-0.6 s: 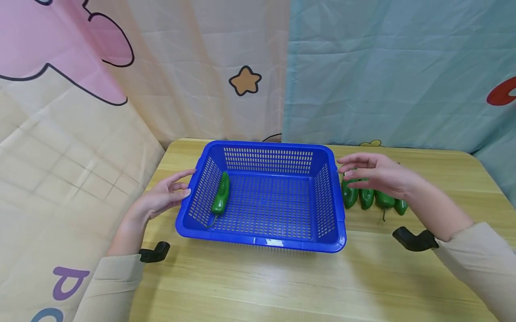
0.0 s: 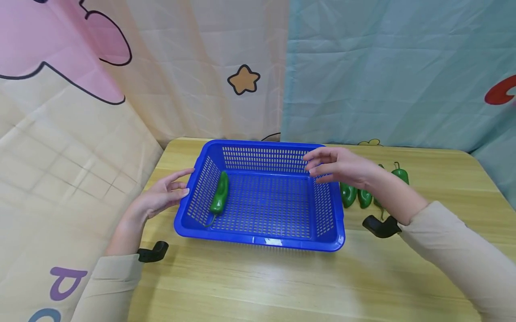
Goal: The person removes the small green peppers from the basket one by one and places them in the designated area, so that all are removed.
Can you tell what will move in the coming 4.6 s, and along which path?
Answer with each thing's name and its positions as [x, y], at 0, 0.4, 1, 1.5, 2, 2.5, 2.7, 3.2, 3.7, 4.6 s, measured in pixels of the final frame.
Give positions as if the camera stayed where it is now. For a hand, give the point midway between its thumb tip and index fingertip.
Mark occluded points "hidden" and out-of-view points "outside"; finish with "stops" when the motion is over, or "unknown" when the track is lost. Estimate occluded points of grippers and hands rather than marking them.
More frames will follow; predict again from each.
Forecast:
right hand: [306, 167] [283, 167] [255, 176] [240, 179] [229, 184] [219, 183] [219, 184] [220, 184] [215, 189] [215, 189]

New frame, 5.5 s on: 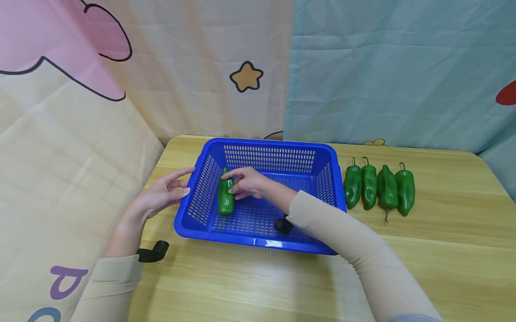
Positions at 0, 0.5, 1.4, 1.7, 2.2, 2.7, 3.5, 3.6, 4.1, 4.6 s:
green pepper: [226, 193] [231, 193] [244, 184] [249, 182] [261, 178] [273, 178] [293, 175] [296, 174] [310, 169] [325, 166]
right hand: [223, 187] [229, 185] [243, 174] [249, 172] [260, 168] [274, 168] [293, 165] [296, 164] [311, 160] [326, 157]

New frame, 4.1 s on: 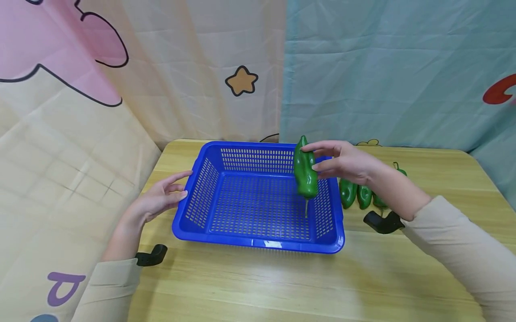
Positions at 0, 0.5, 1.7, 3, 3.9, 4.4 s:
green pepper: [305, 169] [320, 167] [364, 165] [399, 180] [419, 190] [421, 196]
right hand: [306, 160] [320, 158] [369, 154] [409, 171] [429, 183] [432, 187]

